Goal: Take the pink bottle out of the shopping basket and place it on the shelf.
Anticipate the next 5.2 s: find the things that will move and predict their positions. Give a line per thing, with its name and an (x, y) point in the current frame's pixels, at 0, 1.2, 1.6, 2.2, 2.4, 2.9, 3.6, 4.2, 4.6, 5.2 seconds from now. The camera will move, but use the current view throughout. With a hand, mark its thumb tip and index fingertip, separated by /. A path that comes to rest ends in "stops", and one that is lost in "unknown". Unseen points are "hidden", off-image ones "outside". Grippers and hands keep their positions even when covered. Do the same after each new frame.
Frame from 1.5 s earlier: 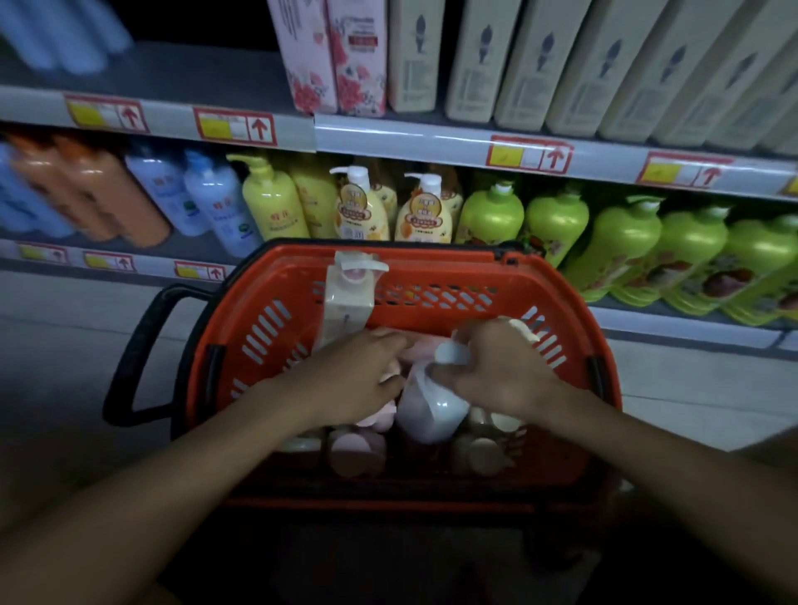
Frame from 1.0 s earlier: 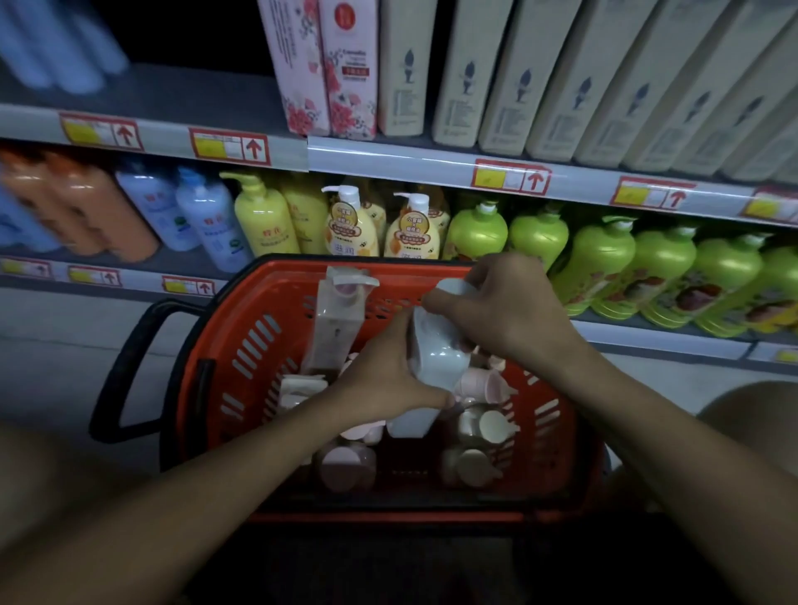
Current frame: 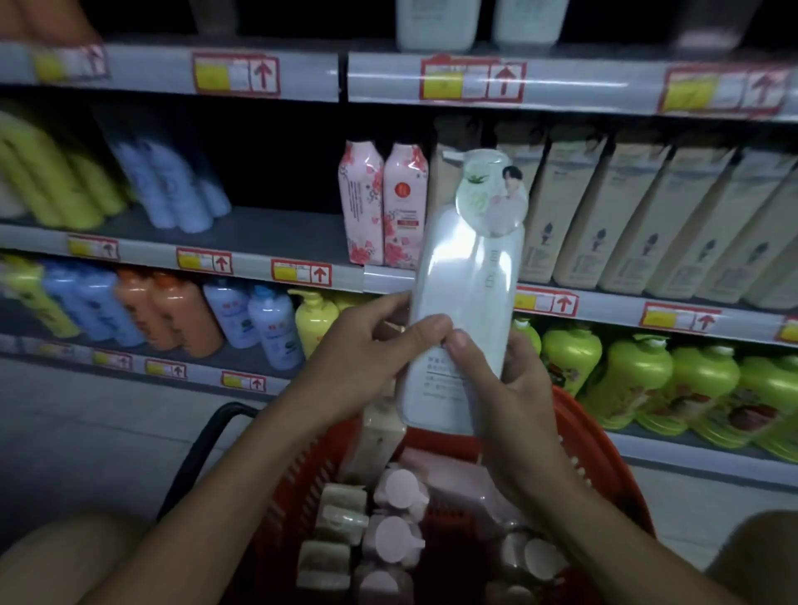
pale green pump bottle: (461, 306) outside outside outside outside outside stops
pink pump bottle: (459, 484) (459, 484) (459, 484) (459, 484) (459, 484) (459, 484) (459, 484) (461, 483) (465, 488) (480, 498)
left hand: (442, 320)/(446, 305) outside outside outside outside outside (446, 420)/(450, 404) (434, 464)/(446, 441) (431, 492)/(439, 456) (487, 553)/(474, 455)
right hand: (454, 337)/(466, 322) outside outside (573, 3)/outside (559, 13)/outside outside (514, 424)/(515, 436) (479, 490)/(491, 470) (493, 523)/(497, 475) (473, 425)/(498, 455)

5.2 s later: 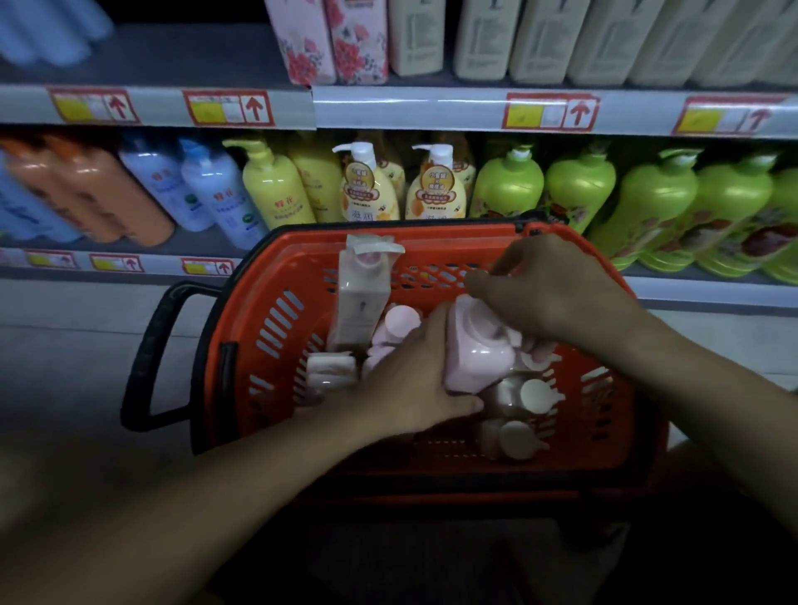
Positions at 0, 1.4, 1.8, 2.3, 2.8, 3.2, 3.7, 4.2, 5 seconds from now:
right hand: (467, 268)/(497, 299) outside unknown

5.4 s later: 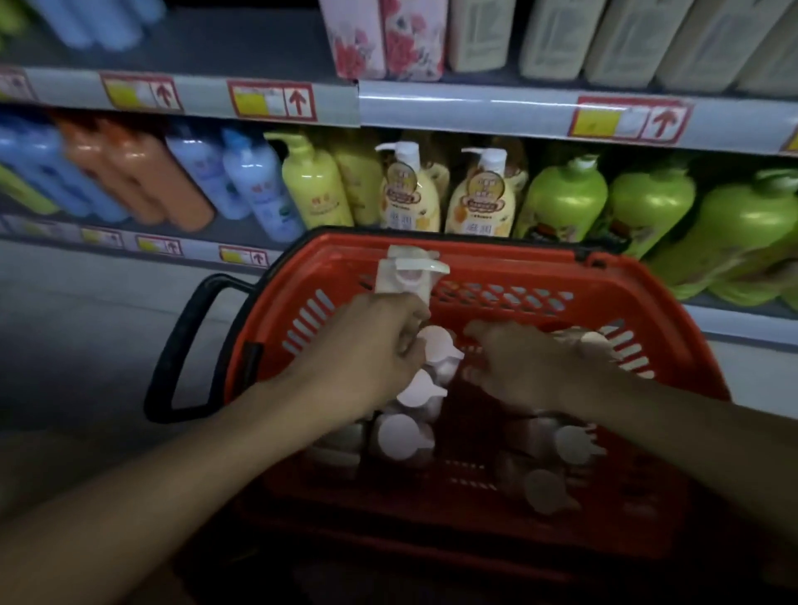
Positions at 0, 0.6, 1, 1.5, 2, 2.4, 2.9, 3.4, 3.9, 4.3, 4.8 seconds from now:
pink pump bottle: (438, 353) (442, 355) (494, 345) (599, 334) (524, 252) (482, 244) outside hidden hidden hidden hidden
left hand: (421, 342)/(432, 323) (413, 367)/(425, 354) (462, 389)/(462, 309) (577, 456)/(542, 309) (529, 331)/(504, 269) (458, 300)/(492, 229) outside unknown
right hand: (460, 372)/(463, 343) (450, 365)/(437, 330) (510, 337)/(487, 285) (677, 226)/(675, 239) (580, 165)/(618, 169) (493, 323)/(488, 262) outside unknown

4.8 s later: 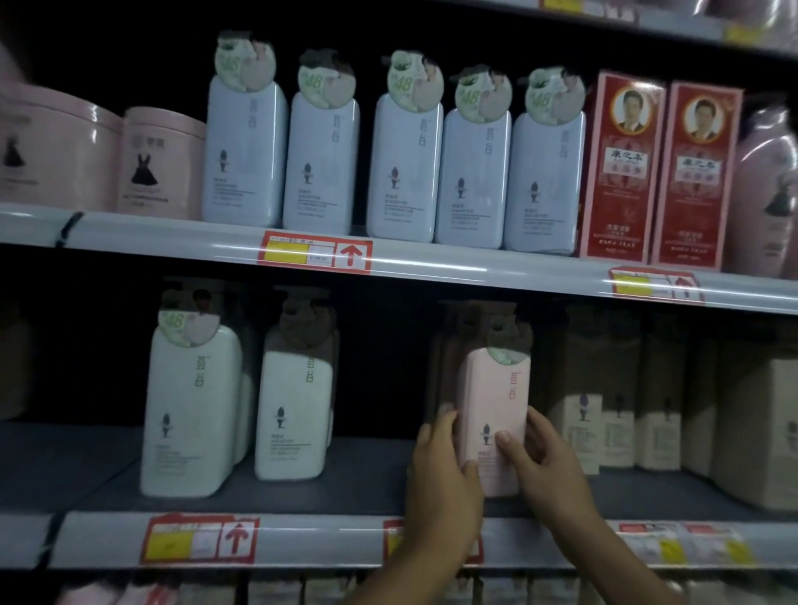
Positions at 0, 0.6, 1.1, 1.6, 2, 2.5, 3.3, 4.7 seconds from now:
pink pump bottle: hidden hidden hidden hidden hidden hidden outside (390, 434)
left hand: (473, 453)/(452, 396) (448, 407)/(437, 387) outside outside outside outside outside (382, 464)/(356, 394)
right hand: (499, 434)/(509, 405) (489, 398)/(481, 398) outside outside unknown

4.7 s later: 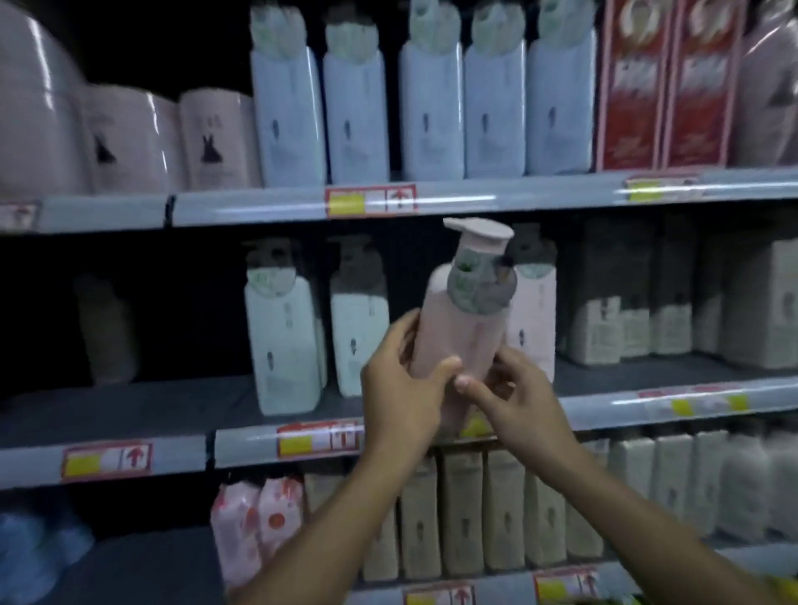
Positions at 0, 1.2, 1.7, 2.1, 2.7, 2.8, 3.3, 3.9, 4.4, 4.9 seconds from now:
pink pump bottle: (461, 331) (442, 303) (439, 313) stops
left hand: (453, 359)/(423, 312) (441, 322)/(433, 307) (432, 341)/(425, 308) (432, 366)/(445, 341) (438, 362)/(452, 340) (439, 359)/(450, 334) (431, 355)/(434, 331) (409, 349)/(414, 323) outside outside
right hand: (462, 376)/(464, 350) (441, 327)/(485, 290) (438, 351)/(463, 307) (439, 377)/(430, 344) (434, 388)/(429, 345) (431, 389)/(428, 345) (421, 392)/(420, 359) (429, 349)/(431, 324) outside outside

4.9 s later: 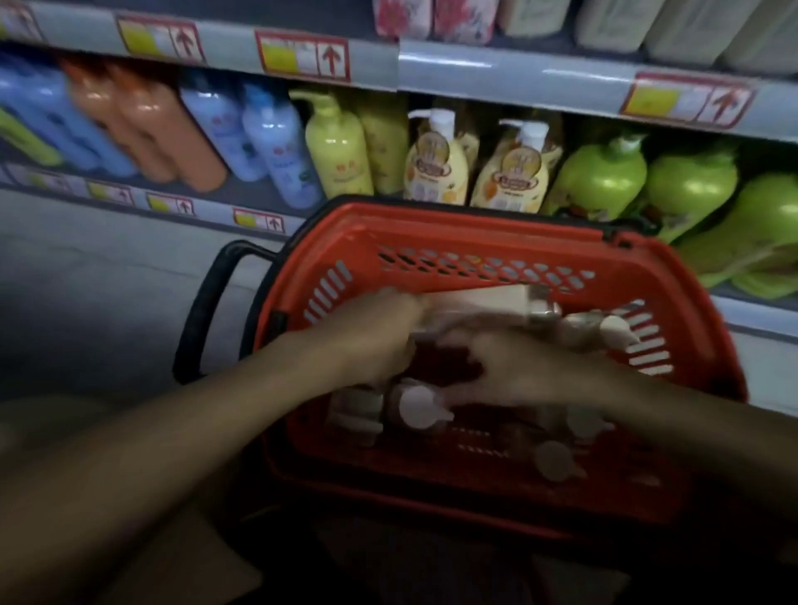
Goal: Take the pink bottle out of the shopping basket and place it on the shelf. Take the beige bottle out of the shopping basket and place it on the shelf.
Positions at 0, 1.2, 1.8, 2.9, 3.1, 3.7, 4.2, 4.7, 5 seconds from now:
pink pump bottle: (419, 405) (474, 291) (626, 84) hidden hidden hidden hidden hidden hidden
left hand: (409, 345)/(429, 323) (462, 322)/(497, 269) (602, 183)/(559, 103) unknown
right hand: (440, 400)/(432, 357) (542, 237)/(561, 204) (618, 197)/(662, 102) unknown

